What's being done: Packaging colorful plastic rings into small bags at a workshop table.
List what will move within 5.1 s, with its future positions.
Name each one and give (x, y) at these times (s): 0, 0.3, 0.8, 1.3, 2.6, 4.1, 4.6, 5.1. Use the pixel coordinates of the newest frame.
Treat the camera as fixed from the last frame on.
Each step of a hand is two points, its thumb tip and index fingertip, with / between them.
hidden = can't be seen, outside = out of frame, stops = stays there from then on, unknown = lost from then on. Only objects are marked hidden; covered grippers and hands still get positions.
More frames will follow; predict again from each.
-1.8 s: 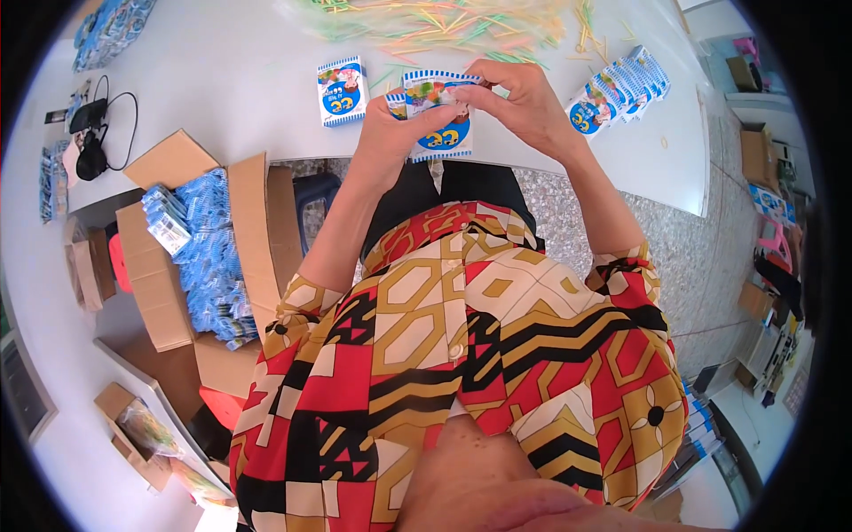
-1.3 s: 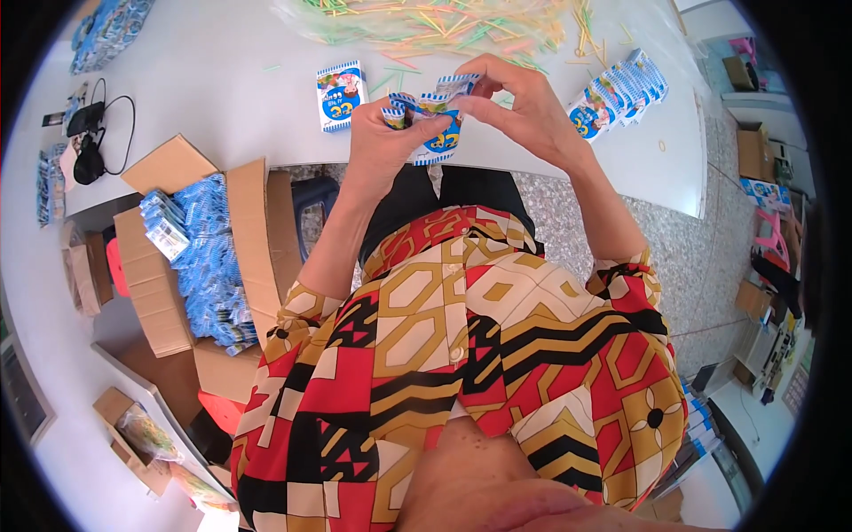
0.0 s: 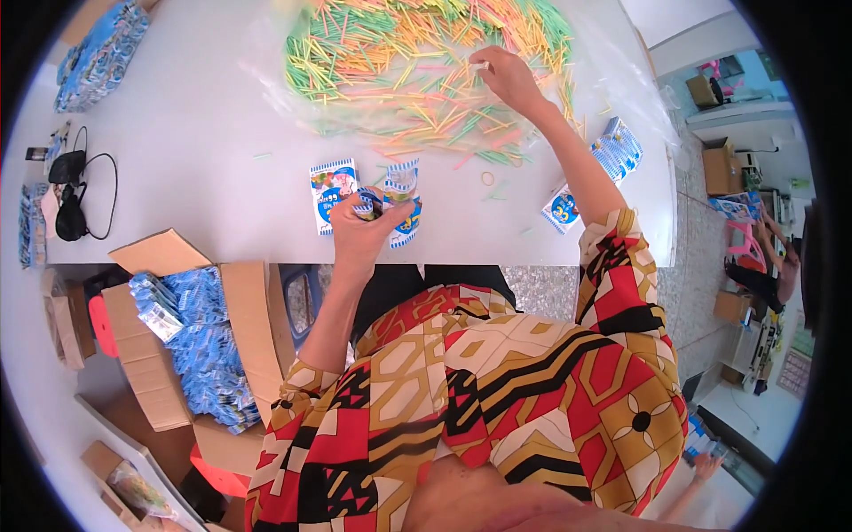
stack of blue and white empty bags: (369, 203) (364, 195) (364, 202) (363, 200) (363, 196) (387, 190) (381, 190) (406, 198)
small blue and white printed bag: (401, 205) (394, 187) (388, 189) (386, 185) (396, 187) (424, 196) (428, 191) (534, 220)
bunch of yellow plastic sticks: hidden hidden hidden outside (435, 60) (435, 152) (424, 141) hidden
left hand: (406, 206)/(397, 208) (400, 196)/(389, 203) (399, 201)/(394, 200) (399, 199)/(392, 203) (402, 196)/(398, 192) (425, 190)/(417, 183) (427, 189)/(420, 173) (446, 205)/(441, 191)
right hand: (482, 69)/(475, 61) (459, 58)/(449, 50) (431, 2)/outside outside (424, 76)/(429, 71) (437, 142)/(421, 137) (459, 123)/(412, 118) (522, 167)/(510, 152)

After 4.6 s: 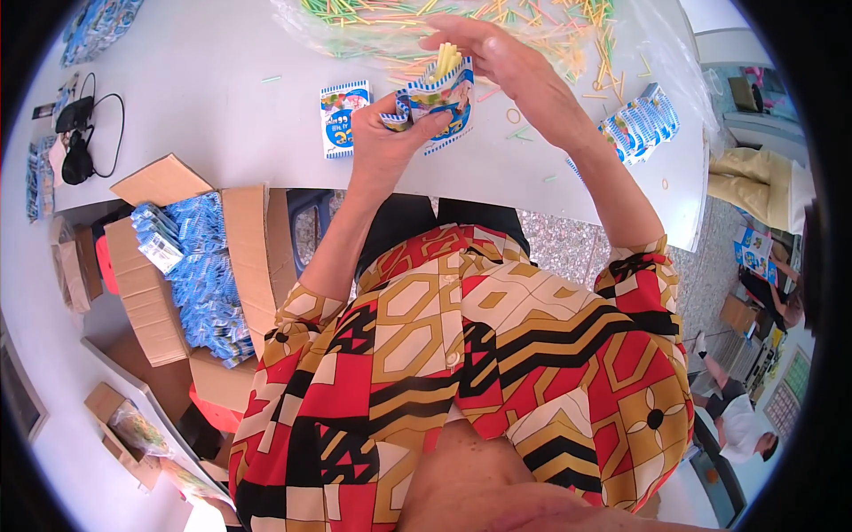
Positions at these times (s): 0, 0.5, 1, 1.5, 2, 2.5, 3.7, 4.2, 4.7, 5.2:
stack of blue and white empty bags: (395, 114) (423, 125) (461, 149) (483, 149) (468, 138) (451, 149) (415, 145) (381, 149) (367, 147) (352, 149)
small blue and white printed bag: (443, 109) (569, 146) (617, 164) stops
small blue and white printed bag: hidden hidden hidden (495, 168) (494, 156) (489, 156) (454, 137) (420, 141) (405, 139) (391, 140)
left hand: (446, 117)/(441, 100) (466, 137)/(462, 121) (480, 132)/(491, 124) (504, 146)/(518, 143) (504, 152)/(502, 141) (494, 162)/(494, 147) (460, 149)/(452, 136) (426, 150)/(418, 134) (415, 142)/(407, 125) (397, 141)/(386, 122)
right hand: (486, 46)/(434, 38) (554, 105)/(542, 87) (605, 142)/(602, 137) (617, 134)/(630, 123) (506, 148)/(506, 142) (512, 138)/(507, 129) (508, 37)/(508, 31) (470, 99)/(463, 74) (470, 93)/(466, 82) (473, 110)/(454, 97)

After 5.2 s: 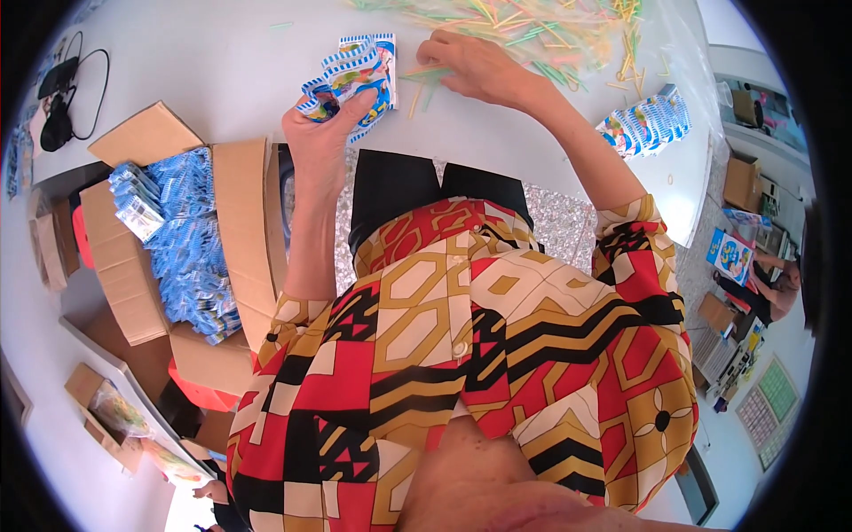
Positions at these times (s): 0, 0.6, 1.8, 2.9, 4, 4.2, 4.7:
stack of blue and white empty bags: (317, 102) (337, 108) (380, 99) (316, 100) (383, 95) (399, 92) (395, 87)
small blue and white printed bag: (361, 93) (377, 99) (424, 87) (359, 88) (428, 87) (445, 90) (442, 82)
bunch of green and orange plastic sticks: hidden hidden hidden (387, 97) (480, 40) (475, 49) (489, 45)
left hand: (369, 94)/(357, 74) (384, 103)/(376, 85) (426, 105)/(416, 92) (366, 93)/(355, 72) (427, 101)/(421, 87) (440, 101)/(435, 87) (438, 95)/(432, 85)
right hand: (448, 72)/(428, 57) (431, 85)/(419, 75) (447, 72)/(438, 50) (410, 94)/(406, 91) (488, 40)/(496, 33) (482, 82)/(490, 64) (469, 74)/(468, 62)

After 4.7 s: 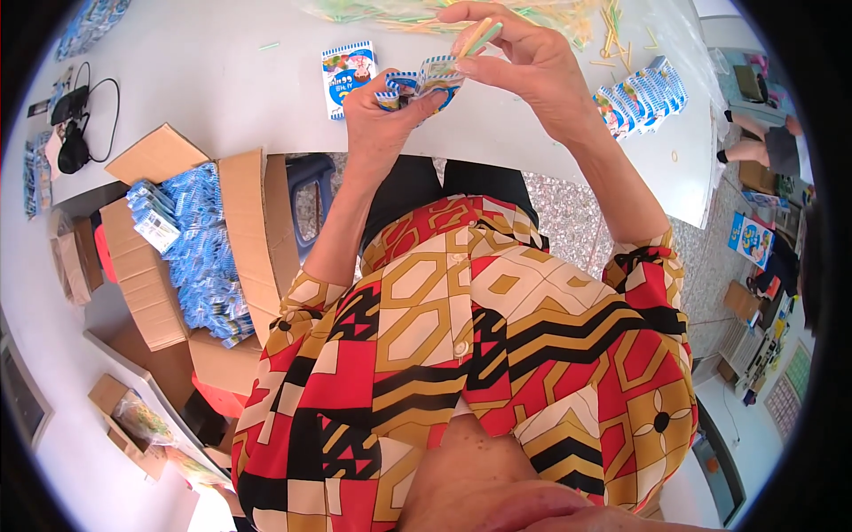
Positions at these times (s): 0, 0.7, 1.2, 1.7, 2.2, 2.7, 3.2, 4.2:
stack of blue and white empty bags: (395, 92) (384, 99) (379, 97) (380, 98) (393, 99) (404, 100) (395, 98) (404, 103)
small blue and white printed bag: (441, 82) (471, 85) (469, 76) (469, 78) (463, 85) (455, 89) (443, 87) (567, 100)
bunch of green and orange plastic sticks: (475, 40) (437, 75) (433, 73) (433, 76) (449, 83) (468, 78) (456, 70) hidden
few yellow plastic sticks: hidden hidden (601, 28) (595, 33) (599, 41) (498, 57) (476, 69) hidden
left hand: (438, 96)/(432, 86) (429, 100)/(419, 93) (425, 99)/(418, 87) (425, 103)/(416, 92) (434, 104)/(420, 104) (447, 109)/(435, 106) (440, 107)/(435, 96) (423, 88)/(428, 79)
right hand: (460, 71)/(457, 59) (529, 47)/(523, 21) (592, 41)/(610, 44) (599, 40)/(605, 40) (584, 46)/(584, 42) (480, 76)/(472, 65) (481, 45)/(469, 18) (563, 105)/(561, 97)

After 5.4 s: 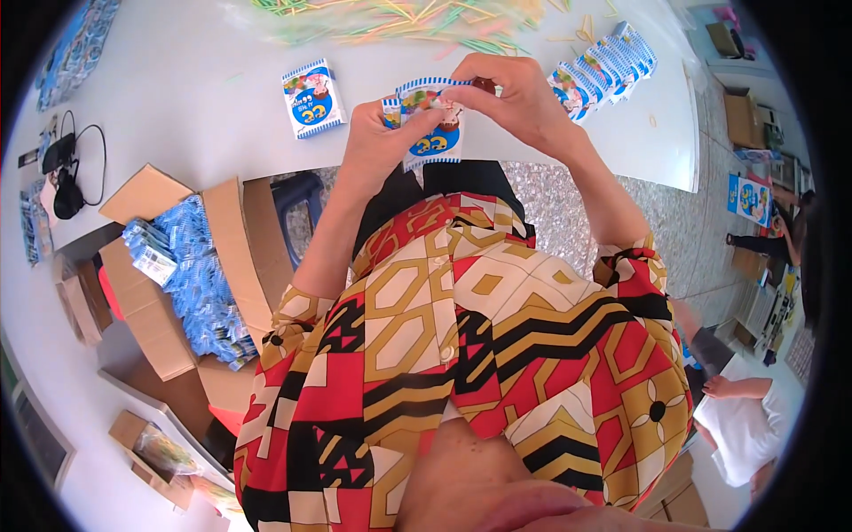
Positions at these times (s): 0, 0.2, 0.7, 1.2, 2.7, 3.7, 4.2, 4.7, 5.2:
stack of blue and white empty bags: (393, 112) (388, 112) (390, 117) (379, 109) (337, 99) (312, 113) stops
small blue and white printed bag: (431, 122) (433, 117) (437, 123) (428, 103) (374, 86) (346, 90) (346, 94) (357, 94) (357, 90)
left hand: (436, 112)/(439, 108) (432, 118)/(435, 108) (438, 123)/(436, 115) (429, 114)/(425, 101) (377, 92)/(371, 82) (346, 98)/(342, 84) (350, 102)/(345, 88) (359, 102)/(354, 90) (357, 103)/(352, 89)
right hand: (452, 96)/(454, 90) (450, 90)/(453, 87) (446, 101)/(449, 94) (455, 91)/(452, 58) (363, 45)/(363, 42) (294, 0)/outside outside outside outside

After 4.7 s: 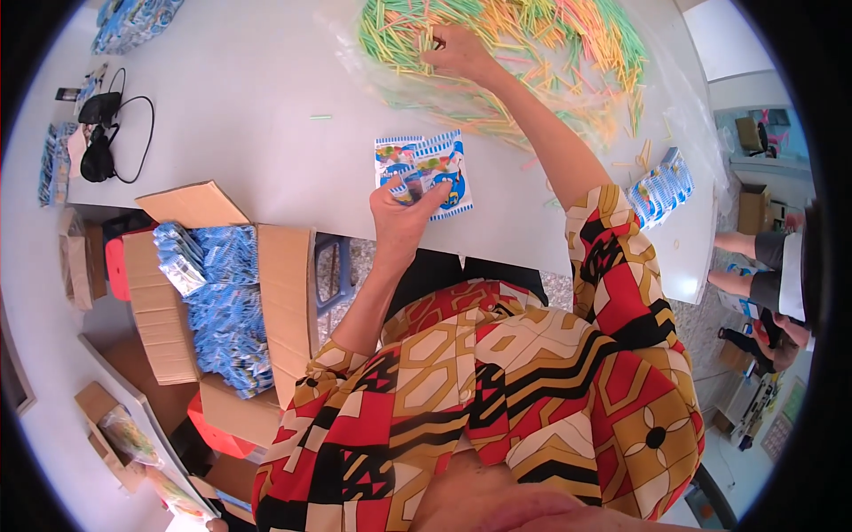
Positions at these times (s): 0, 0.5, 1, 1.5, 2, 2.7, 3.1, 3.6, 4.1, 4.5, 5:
stack of blue and white empty bags: (405, 188) (402, 188) (426, 190) (453, 198) (461, 199) (463, 192) (462, 191) (460, 195) (470, 199) (487, 209) (498, 219)
small blue and white printed bag: (442, 177) (444, 175) (467, 182) (494, 200) (501, 200) (505, 192) (505, 195) (523, 190) (581, 209) (580, 221) (580, 221)
bunch of yellow and green plastic sticks: (430, 47) (492, 75) (537, 117) (561, 185) (549, 175) (543, 170) (516, 156) hidden hidden hidden hidden
left hand: (443, 185)/(439, 171) (442, 187)/(438, 171) (464, 192)/(459, 176) (493, 209)/(489, 190) (499, 208)/(494, 195) (501, 202)/(494, 188) (501, 201)/(496, 185) (494, 205)/(492, 191) (479, 182)/(491, 187) (501, 198)/(507, 205) (513, 215)/(513, 217)
right hand: (417, 55)/(426, 51) (485, 86)/(484, 82) (518, 130)/(517, 123) (529, 181)/(530, 167) (527, 187)/(524, 179) (551, 152)/(523, 140) (551, 161)/(520, 135) (562, 181)/(553, 166) (597, 204)/(593, 196) (608, 207)/(617, 195) (528, 208)/(527, 199)

